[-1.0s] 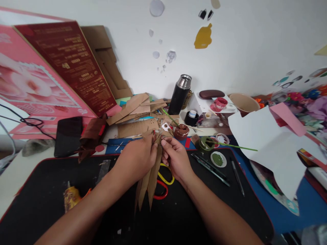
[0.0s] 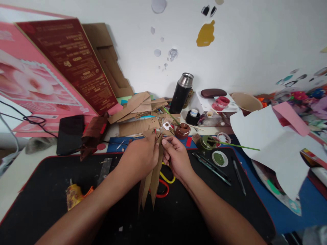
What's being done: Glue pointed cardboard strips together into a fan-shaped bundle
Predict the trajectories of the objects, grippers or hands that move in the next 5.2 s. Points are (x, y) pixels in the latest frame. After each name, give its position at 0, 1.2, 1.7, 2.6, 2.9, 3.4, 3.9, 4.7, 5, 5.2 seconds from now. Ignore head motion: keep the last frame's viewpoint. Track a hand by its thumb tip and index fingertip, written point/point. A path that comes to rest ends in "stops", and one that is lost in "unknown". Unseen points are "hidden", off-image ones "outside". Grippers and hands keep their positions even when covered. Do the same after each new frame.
bundle of pointed brown cardboard strips: (154, 168) (154, 164) (155, 159) (153, 157) (153, 157) (145, 149) (108, 134) (35, 133) outside outside
yellow hot glue gun: (75, 195) (75, 195) (75, 195) (75, 195) (75, 195) (75, 195) (75, 195) (71, 208) (82, 189) (114, 170)
left hand: (156, 143)/(155, 141) (154, 139)/(154, 140) (157, 147)/(154, 141) (150, 141)/(148, 141) (151, 139)/(148, 140) (143, 131)/(141, 136) (100, 112)/(101, 123) (7, 106)/(36, 117) outside/(0, 103) outside
right hand: (162, 139)/(164, 143) (161, 140)/(159, 143) (167, 136)/(166, 140) (165, 137)/(165, 141) (164, 138)/(165, 141) (163, 140)/(161, 145) (110, 195)/(120, 189) (86, 216)/(91, 194) (85, 199)/(95, 190) (115, 166)/(120, 170)

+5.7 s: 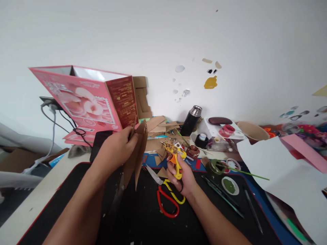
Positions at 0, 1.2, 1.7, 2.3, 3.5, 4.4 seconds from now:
bundle of pointed brown cardboard strips: (137, 151) (154, 164) (154, 165) stops
left hand: (136, 134)/(133, 141) (154, 149)/(150, 149) (155, 150)/(150, 151) stops
right hand: (177, 153)/(168, 161) (172, 162)/(172, 173) (172, 162)/(171, 172) (170, 163)/(167, 168) (169, 163)/(167, 169) (168, 164)/(167, 168)

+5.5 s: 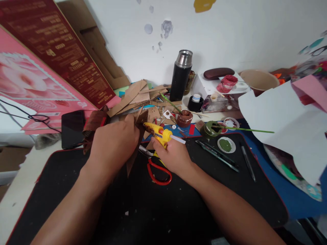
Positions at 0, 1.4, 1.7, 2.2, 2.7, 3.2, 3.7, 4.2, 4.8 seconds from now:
bundle of pointed brown cardboard strips: (138, 142) (138, 142) (133, 140) (74, 107) (84, 120) (96, 136) (138, 144) (147, 140) (149, 142)
yellow hot glue gun: (159, 133) (162, 131) (161, 131) (139, 154) (92, 187) (91, 191) (89, 173) stops
left hand: (134, 125)/(128, 126) (134, 125)/(129, 127) (128, 122)/(124, 123) (52, 92)/(60, 93) unknown
right hand: (152, 138)/(154, 143) (153, 136)/(156, 144) (154, 136)/(155, 141) (132, 163)/(137, 159) (102, 188)/(107, 178) (110, 179)/(114, 169) (153, 122)/(155, 130) (156, 121)/(158, 127) (158, 123)/(158, 127)

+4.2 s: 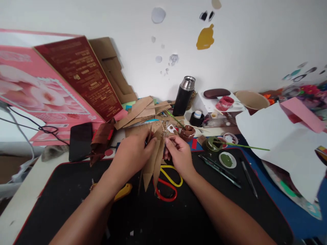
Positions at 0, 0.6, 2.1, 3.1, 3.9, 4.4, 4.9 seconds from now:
bundle of pointed brown cardboard strips: (154, 155) (156, 157) (156, 161) stops

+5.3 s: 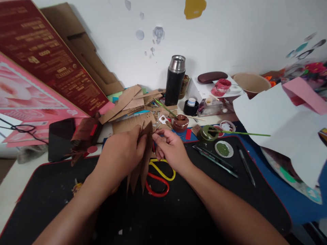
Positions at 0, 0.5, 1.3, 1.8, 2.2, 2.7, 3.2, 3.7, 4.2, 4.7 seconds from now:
left hand: (143, 135)/(139, 137) (144, 134)/(140, 136) (141, 130)/(139, 135) (139, 130)/(139, 134) (139, 130)/(139, 134) (139, 131)/(139, 134) stops
right hand: (151, 134)/(154, 139) (152, 133)/(155, 138) (152, 134)/(151, 135) stops

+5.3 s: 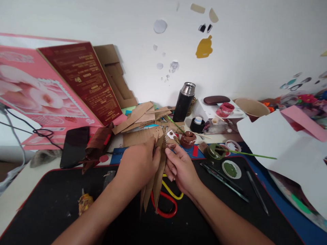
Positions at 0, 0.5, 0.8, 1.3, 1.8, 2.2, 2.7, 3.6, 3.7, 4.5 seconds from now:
bundle of pointed brown cardboard strips: (156, 173) (156, 176) (156, 176) (151, 178) (146, 184) (146, 185) (144, 186) (147, 184) stops
left hand: (155, 148)/(153, 149) (156, 149)/(154, 149) (156, 149)/(153, 149) (154, 150)/(151, 152) (153, 151)/(149, 157) (152, 152)/(149, 157) stops
right hand: (165, 147)/(166, 151) (167, 146)/(167, 153) (167, 146)/(168, 152) (164, 148)/(165, 154) (161, 151)/(163, 157) stops

